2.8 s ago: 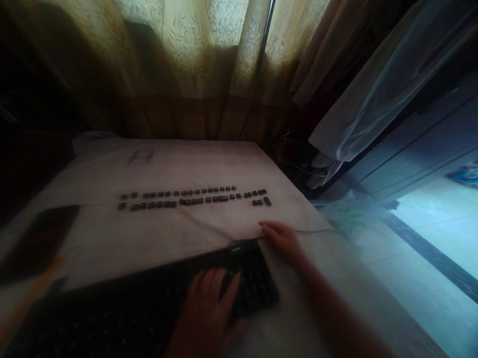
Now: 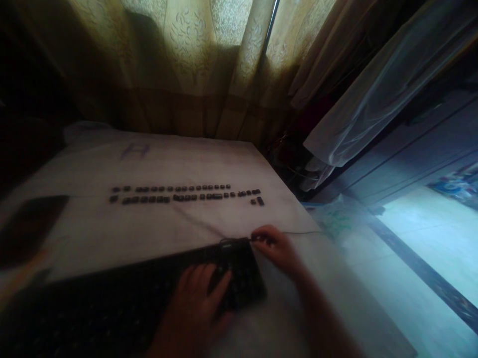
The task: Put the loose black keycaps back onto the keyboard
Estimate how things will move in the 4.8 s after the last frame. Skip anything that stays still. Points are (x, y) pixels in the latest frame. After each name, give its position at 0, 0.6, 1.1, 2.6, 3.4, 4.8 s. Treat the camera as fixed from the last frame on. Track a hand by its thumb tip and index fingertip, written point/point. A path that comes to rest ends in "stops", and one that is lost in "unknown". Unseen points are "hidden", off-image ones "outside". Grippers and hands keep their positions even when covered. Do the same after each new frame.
left hand: (220, 302)/(229, 274) (234, 303)/(237, 269) (234, 303)/(238, 270) (232, 301)/(236, 270) (230, 301)/(239, 275) (227, 301)/(235, 277)
right hand: (255, 243)/(251, 238) (240, 269)/(234, 262) (243, 267)/(233, 262) (241, 264)/(232, 264) (244, 261)/(234, 261) (259, 229)/(253, 228)

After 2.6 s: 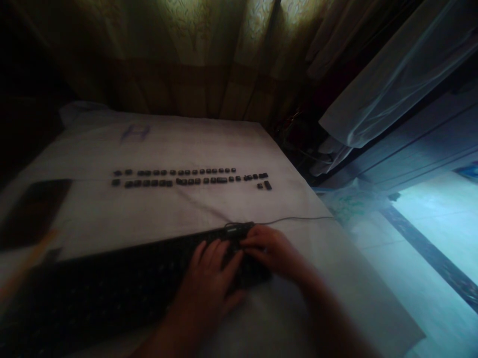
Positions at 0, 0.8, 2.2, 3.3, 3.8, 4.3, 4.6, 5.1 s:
small black keycap: (260, 186) (260, 186) (260, 186) (260, 186) (260, 186) (262, 191) (262, 211) hidden
right hand: (246, 248)/(237, 248) (249, 245)/(239, 245) (265, 213)/(259, 212) (263, 190)/(257, 186) (263, 191)/(259, 189) (263, 195)/(259, 194) (262, 216)/(257, 213) (254, 247)/(248, 242)

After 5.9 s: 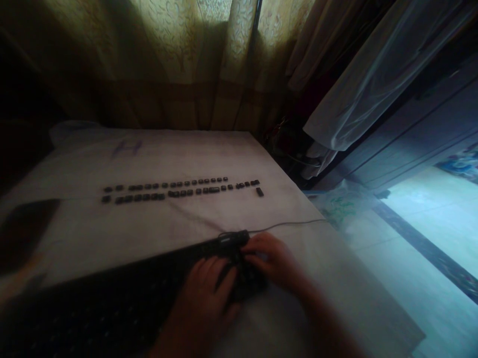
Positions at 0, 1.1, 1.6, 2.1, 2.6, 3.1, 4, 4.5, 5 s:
long black keycap: (260, 192) (260, 192) (260, 192) (262, 191) (259, 194) (255, 230) (256, 249) hidden hidden
left hand: (228, 294)/(236, 270) (228, 295)/(236, 270) (227, 295)/(235, 271) (216, 280)/(233, 269) (219, 278)/(233, 270) (225, 292)/(234, 271) (229, 294)/(236, 270) stops
right hand: (248, 255)/(241, 253) (249, 255)/(239, 253) (263, 222)/(259, 221) (255, 193)/(259, 190) (258, 195)/(257, 195) (255, 235)/(251, 226) (253, 256)/(249, 242) (249, 266)/(246, 247) (260, 262)/(248, 246)

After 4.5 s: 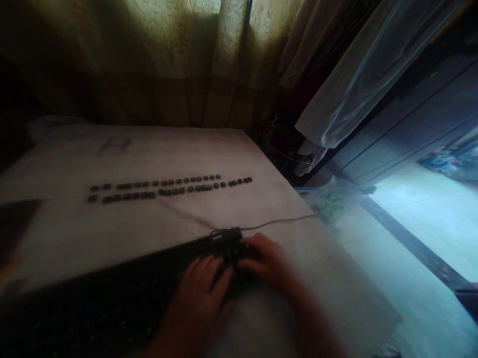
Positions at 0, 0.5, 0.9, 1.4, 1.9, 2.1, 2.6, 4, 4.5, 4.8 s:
left hand: (221, 292)/(231, 270) (220, 292)/(231, 270) (239, 291)/(245, 265) (238, 290)/(244, 267) (238, 289)/(243, 267) (239, 290)/(243, 266) (240, 288)/(244, 265) (239, 289)/(241, 264) (238, 289)/(243, 265) (242, 288)/(246, 263)
right hand: (240, 263)/(238, 244) (251, 259)/(239, 244) (251, 259)/(239, 240) (252, 258)/(241, 244) (249, 264)/(239, 246) stops

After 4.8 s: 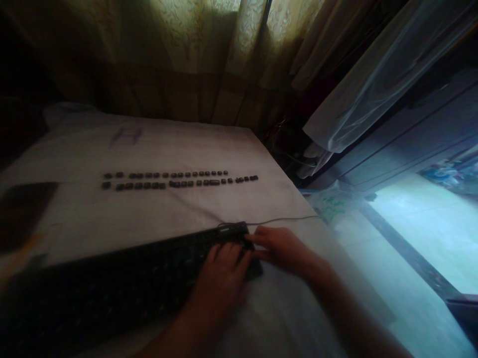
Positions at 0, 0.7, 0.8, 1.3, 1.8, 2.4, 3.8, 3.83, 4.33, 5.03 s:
left hand: (247, 278)/(251, 255) (249, 277)/(250, 253) (248, 278)/(250, 253) (248, 276)/(250, 253) (248, 276)/(250, 254) (202, 291)/(210, 265) (62, 265)/(80, 247) (61, 255)/(79, 242) (103, 194)/(100, 185) (104, 197)/(102, 190)
right hand: (252, 254)/(244, 242) (253, 254)/(243, 237) (256, 253)/(244, 238) (256, 253)/(243, 241) (264, 241)/(253, 237) (258, 238)/(250, 234) (266, 218)/(264, 212) (262, 216)/(261, 208) (222, 189)/(220, 187) (190, 202)/(188, 202)

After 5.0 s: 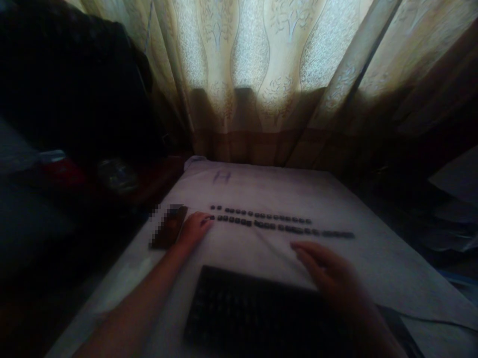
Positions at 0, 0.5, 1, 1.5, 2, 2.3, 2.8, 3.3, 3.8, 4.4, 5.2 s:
left hand: (212, 221)/(211, 215) (209, 277)/(213, 273) (208, 285)/(213, 280) (197, 276)/(203, 270) (199, 281)/(205, 271) (199, 281)/(204, 272) (201, 280)/(204, 275) (200, 282)/(204, 281) (200, 283)/(204, 280) (199, 283)/(202, 284) (197, 279)/(202, 277)
right hand: (299, 251)/(289, 248) (231, 285)/(219, 271) (219, 288)/(211, 284) (215, 286)/(210, 281) (213, 288)/(206, 283) (209, 288)/(205, 287) (209, 286)/(203, 284) (209, 287)/(203, 287) (208, 285)/(205, 285) (211, 287)/(209, 290) (210, 291)/(204, 287)

